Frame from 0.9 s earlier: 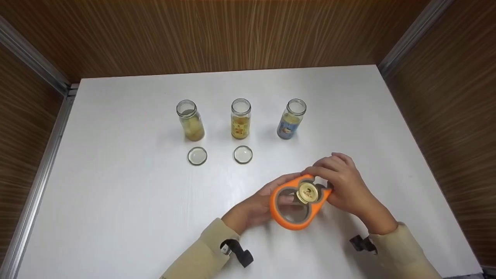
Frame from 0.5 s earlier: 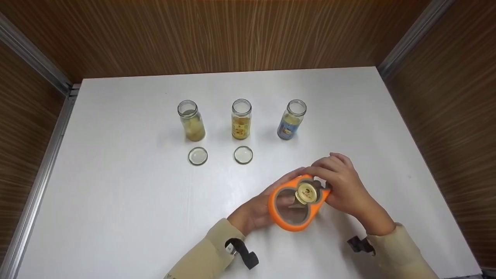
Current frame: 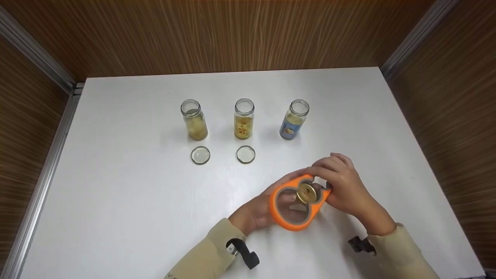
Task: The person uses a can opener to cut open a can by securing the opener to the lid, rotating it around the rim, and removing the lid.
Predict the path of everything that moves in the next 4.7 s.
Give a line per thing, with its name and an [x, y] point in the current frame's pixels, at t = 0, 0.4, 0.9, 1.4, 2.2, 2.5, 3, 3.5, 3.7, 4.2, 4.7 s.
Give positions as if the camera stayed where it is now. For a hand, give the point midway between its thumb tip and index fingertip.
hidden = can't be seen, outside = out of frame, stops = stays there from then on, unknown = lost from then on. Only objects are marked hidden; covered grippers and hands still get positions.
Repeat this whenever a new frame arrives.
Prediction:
orange and gray jar opener: [300, 202] [300, 201] [302, 201] [305, 200] [308, 204] [306, 205] [307, 204] [307, 204] [307, 203] [314, 191] [358, 150]
gold metal jar lid with white inside: [307, 193] [300, 198] [295, 197] [291, 178] [290, 167] [290, 161] [293, 157] stops
left hand: [308, 182] [306, 182] [300, 178] [300, 177] [299, 166] [299, 161] [301, 156] [302, 157] [302, 157] [303, 159] [284, 160]
right hand: [312, 176] [312, 177] [318, 176] [318, 178] [321, 183] [319, 184] [322, 183] [321, 183] [321, 182] [327, 176] [348, 163]

